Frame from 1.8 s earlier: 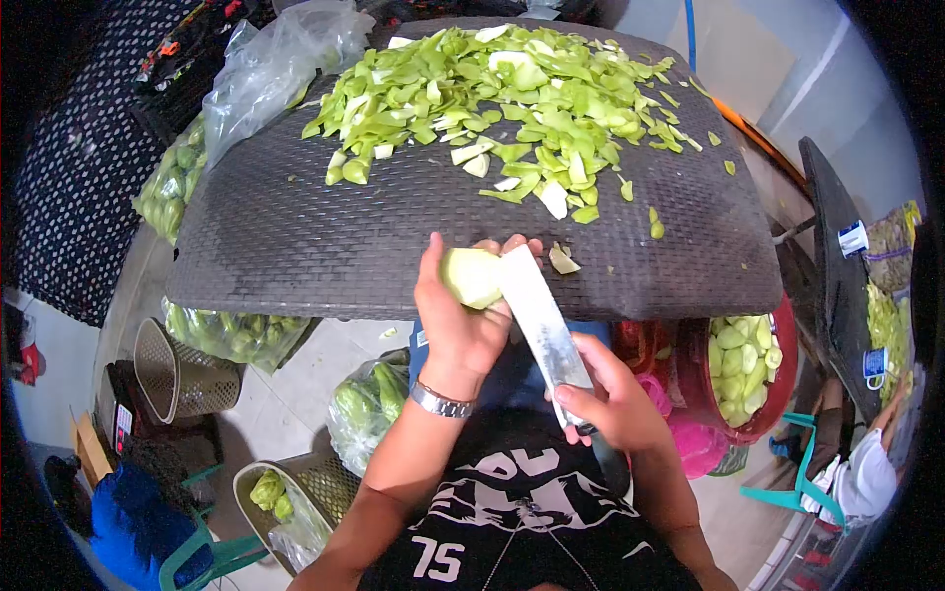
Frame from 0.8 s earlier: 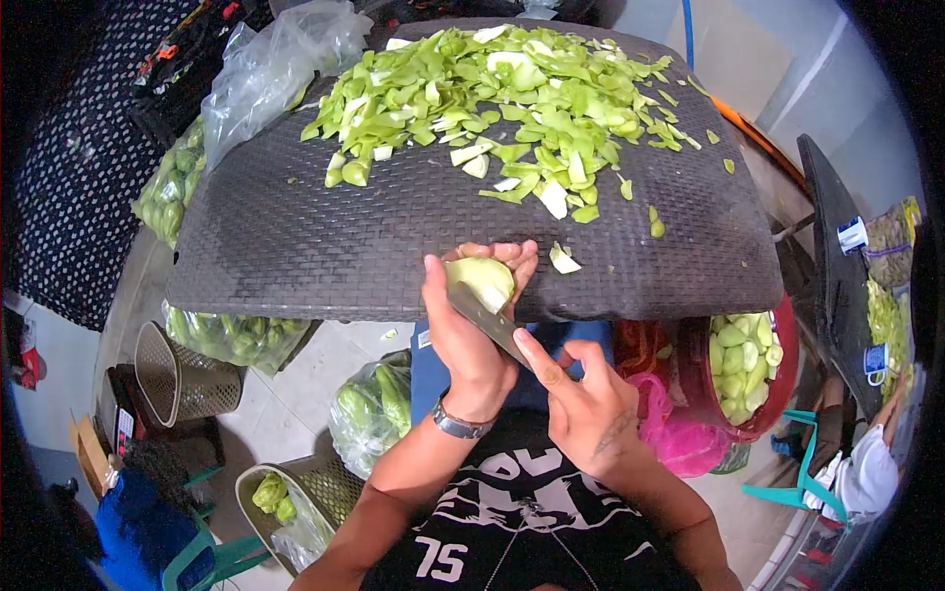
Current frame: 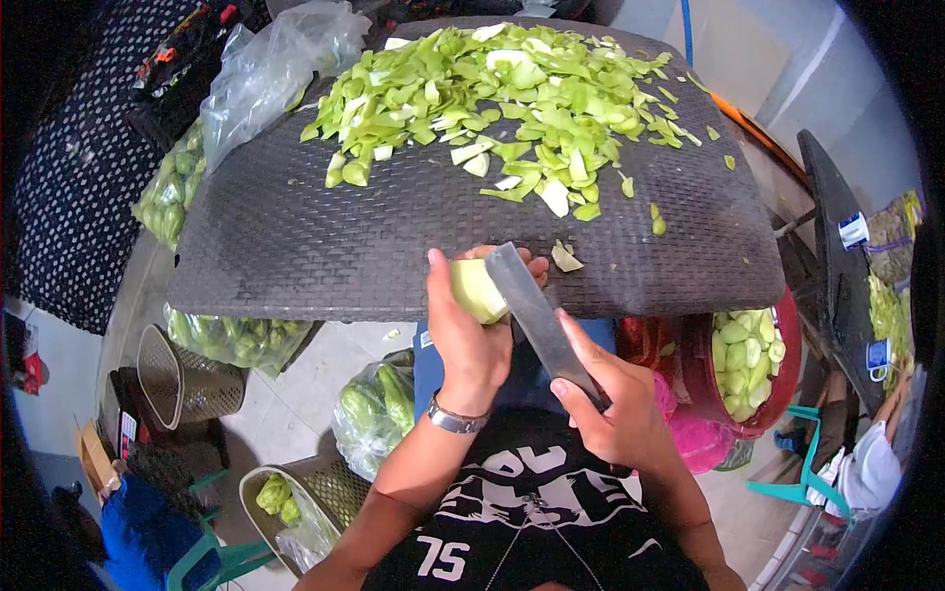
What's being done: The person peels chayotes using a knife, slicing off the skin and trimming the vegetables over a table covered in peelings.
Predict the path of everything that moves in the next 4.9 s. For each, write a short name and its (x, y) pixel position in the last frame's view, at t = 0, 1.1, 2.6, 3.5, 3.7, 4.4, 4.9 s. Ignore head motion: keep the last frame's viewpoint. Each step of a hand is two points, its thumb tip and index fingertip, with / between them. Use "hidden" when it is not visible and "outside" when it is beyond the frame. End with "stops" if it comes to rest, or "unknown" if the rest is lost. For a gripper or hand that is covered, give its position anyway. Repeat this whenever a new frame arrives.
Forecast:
peeled chayote piece: (477, 290) (474, 283) (480, 282) (493, 286) (491, 283) (501, 285) (493, 272)
left hand: (428, 254)/(496, 248) (422, 247)/(492, 246) (432, 243)/(505, 247) (437, 251)/(520, 244) (438, 250)/(514, 239) (460, 246)/(528, 250) (451, 239)/(512, 233)
right hand: (562, 387)/(559, 317) (564, 393)/(563, 324) (555, 394)/(558, 330) (548, 389)/(546, 328) (545, 386)/(548, 329) (541, 371)/(533, 315) (544, 353)/(527, 304)

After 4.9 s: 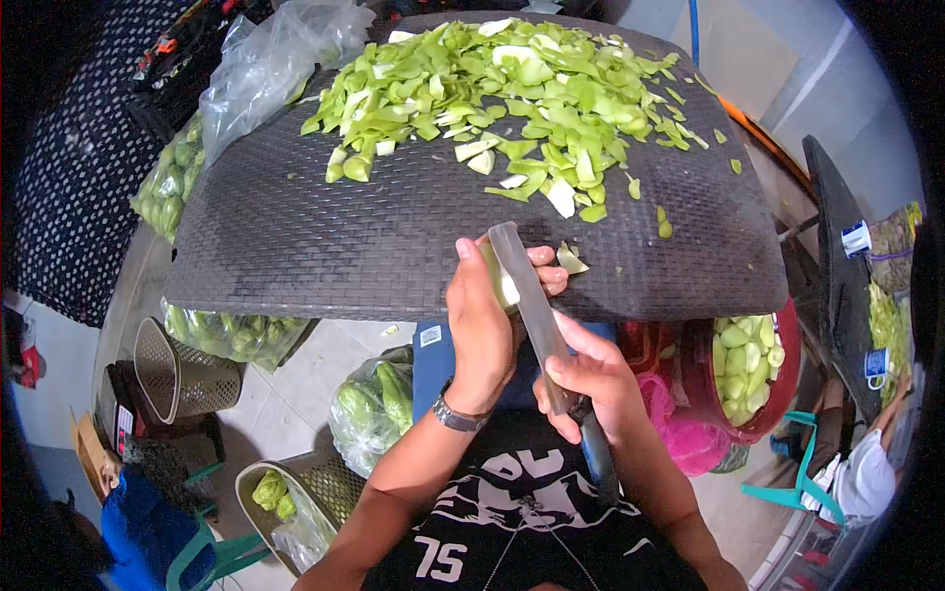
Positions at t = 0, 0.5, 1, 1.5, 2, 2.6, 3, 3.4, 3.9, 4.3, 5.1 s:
large knife with black handle: (542, 328) (559, 262) (616, 106) (659, 205) (632, 218) (636, 217) (633, 217) (634, 217) (642, 211) (682, 179) (623, 277)
peeled chayote piece: (498, 275) (483, 265) (498, 365) hidden hidden hidden hidden hidden hidden hidden hidden
whole green chayote: hidden hidden hidden hidden hidden hidden hidden hidden (377, 477) (336, 469) (417, 416)
pale chayote scrap: (571, 260) (571, 260) (571, 260) (571, 260) (571, 260) (571, 260) (571, 260) (571, 260) (571, 260) (571, 260) (567, 240)
left hand: (455, 240)/(518, 234) (434, 224)/(486, 221) (518, 348)/(523, 337) (682, 391)/(692, 379) (395, 432)/(405, 441) (399, 456)/(395, 451) (397, 456)/(391, 442) (398, 444)/(392, 440) (397, 472)/(388, 469) (331, 491)/(339, 441) (399, 445)/(450, 389)
right hand: (549, 360)/(532, 308) (576, 266)/(542, 267) (624, 123)/(625, 105) (666, 242)/(660, 226) (633, 223)/(623, 221) (633, 232)/(626, 224) (629, 232)/(624, 225) (628, 233)/(625, 226) (641, 223)/(635, 213) (631, 223)/(625, 241) (623, 296)/(673, 279)

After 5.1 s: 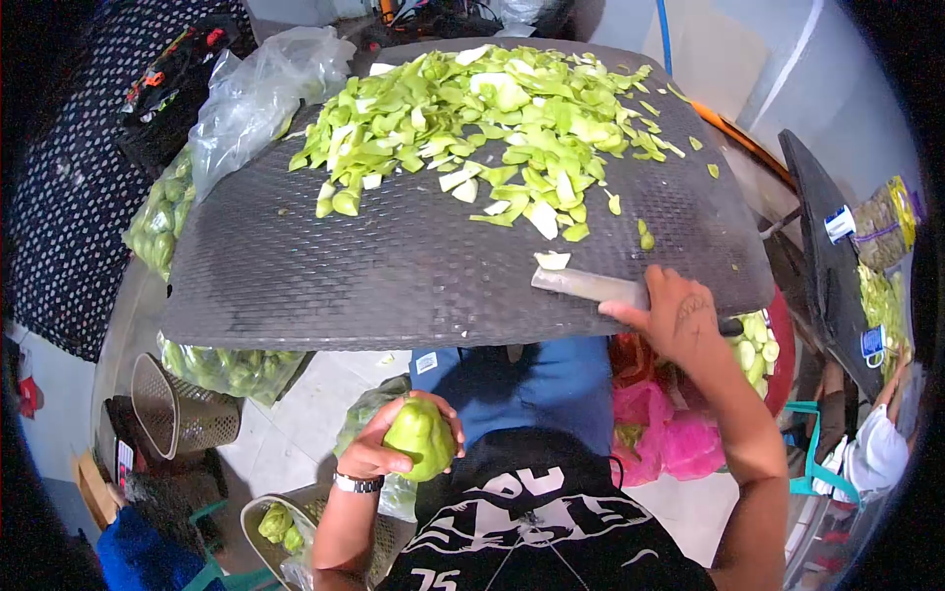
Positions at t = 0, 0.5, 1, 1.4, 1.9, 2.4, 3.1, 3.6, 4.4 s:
large knife with black handle: (608, 291) (586, 218) (467, 363) (567, 260) (663, 215) (650, 205) (652, 217) (649, 216) (656, 208)
whole green chayote: (419, 439) (293, 426) (433, 388) (540, 317) (633, 259) (629, 257) (628, 264) (627, 267) (633, 272)
clear plastic bag of chayotes: (374, 431) (374, 431) (374, 431) (377, 437) (392, 451) (392, 452) (390, 448) (388, 447) (357, 425)
pale chayote scrap: (552, 260) (557, 214) (542, 219) stops
left hand: (404, 468)/(449, 411) (283, 435)/(305, 393) (422, 379)/(441, 355) (395, 451)/(403, 459) (429, 512)/(427, 503) (439, 497)/(437, 493) (428, 478)/(427, 479) (427, 490)/(430, 492) (369, 417)/(379, 440)
right hand: (610, 309)/(657, 288) (605, 237)/(624, 264) (439, 431)/(440, 369) (561, 338)/(527, 311) (663, 258)/(625, 253) (661, 253)/(629, 248) (658, 266)/(623, 261) (656, 269)/(621, 264) (663, 281)/(626, 260)

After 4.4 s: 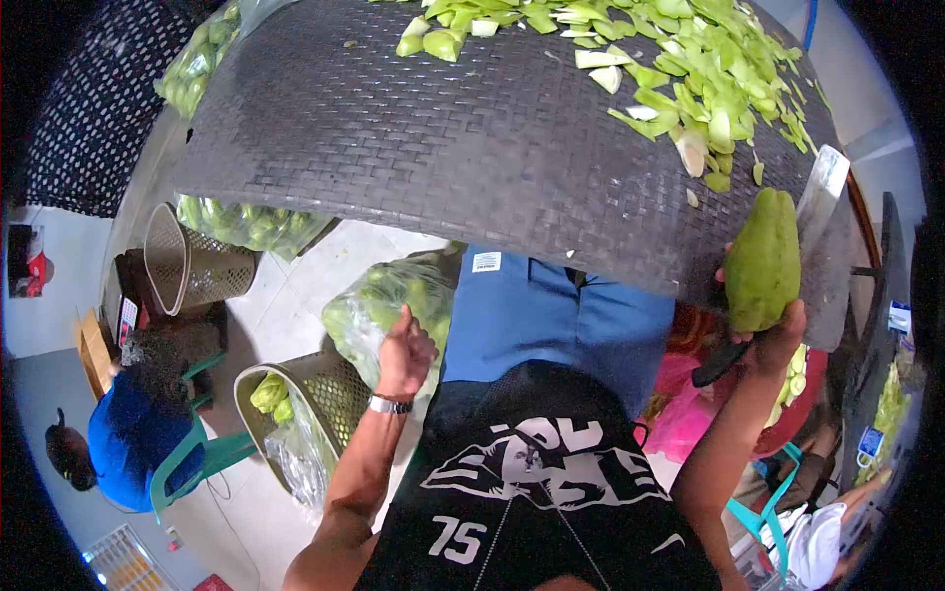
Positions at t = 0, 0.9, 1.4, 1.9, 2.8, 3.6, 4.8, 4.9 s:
large knife with black handle: (812, 211) (810, 213) (809, 223) (812, 222) (810, 225) (787, 204) (694, 48) (685, 49)
whole green chayote: (763, 262) (761, 262) (758, 258) (759, 259) (761, 258) (730, 225) (672, 26) (682, 40)
clear plastic bag of chayotes: (387, 318) (403, 302) (401, 321) (439, 334) stops
left hand: (401, 306)/(407, 336) (443, 284)/(436, 315) (429, 359)/(426, 343) (496, 353)/(459, 339) outside/(722, 551) (766, 206)/(714, 207) (695, 91)/(672, 39) (685, 82)/(668, 30)
right hand: (798, 296)/(752, 239) (799, 280)/(748, 230) (795, 296)/(746, 237) (796, 294)/(749, 239) (794, 298)/(744, 245) (734, 233)/(711, 240) (692, 80)/(723, 44) (682, 87)/(717, 37)

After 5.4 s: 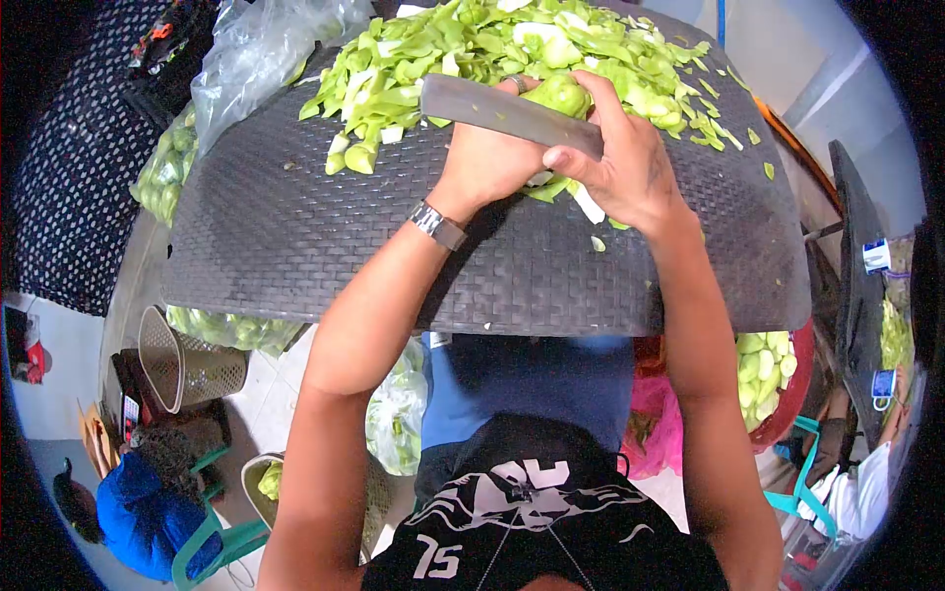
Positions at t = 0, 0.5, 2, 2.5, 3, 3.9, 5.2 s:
large knife with black handle: (532, 123) (538, 122) (622, 84) (538, 134) (542, 138) (544, 88) (533, 126)
whole green chayote: (555, 103) (556, 106) (563, 117) (544, 105) (558, 106) (573, 141) (552, 110)
left hand: (558, 139)/(552, 103) (570, 153)/(543, 96) (599, 164)/(570, 107) (558, 141)/(524, 83) (578, 168)/(553, 85) (586, 177)/(564, 96) (563, 154)/(548, 92)
right hand: (536, 157)/(576, 80) (545, 154)/(574, 86) (591, 99)/(591, 118) (548, 182)/(590, 67) (547, 173)/(591, 77) (567, 129)/(590, 101) (561, 162)/(583, 84)

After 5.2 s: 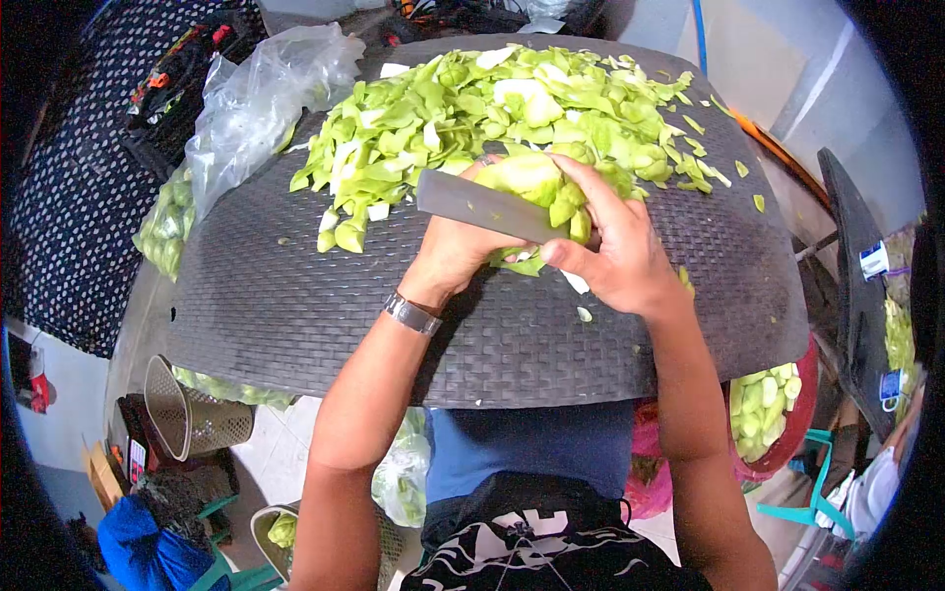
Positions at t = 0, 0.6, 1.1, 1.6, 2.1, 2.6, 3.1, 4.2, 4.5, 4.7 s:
large knife with black handle: (508, 214) (516, 193) (523, 161) (524, 153) (555, 151) (528, 146) (560, 117) (476, 212) (478, 207) (486, 196)
whole green chayote: (529, 189) (539, 203) (545, 216) (546, 221) (501, 191) (476, 188) (514, 171) (488, 186) stops
left hand: (541, 236)/(524, 169) (556, 248)/(540, 195) (576, 243)/(525, 173) (579, 273)/(550, 191) (490, 163)/(513, 155) (439, 136)/(487, 144) (440, 130)/(529, 151) (455, 157)/(498, 160) (458, 156)/(495, 157) (459, 154)/(490, 155)
right hand: (535, 253)/(558, 160) (546, 230)/(571, 176) (555, 186)/(566, 170) (551, 188)/(569, 173) (576, 137)/(625, 140) (543, 190)/(554, 179) (551, 200)/(544, 148) (499, 247)/(500, 151) (501, 240)/(498, 147) (510, 236)/(504, 148)

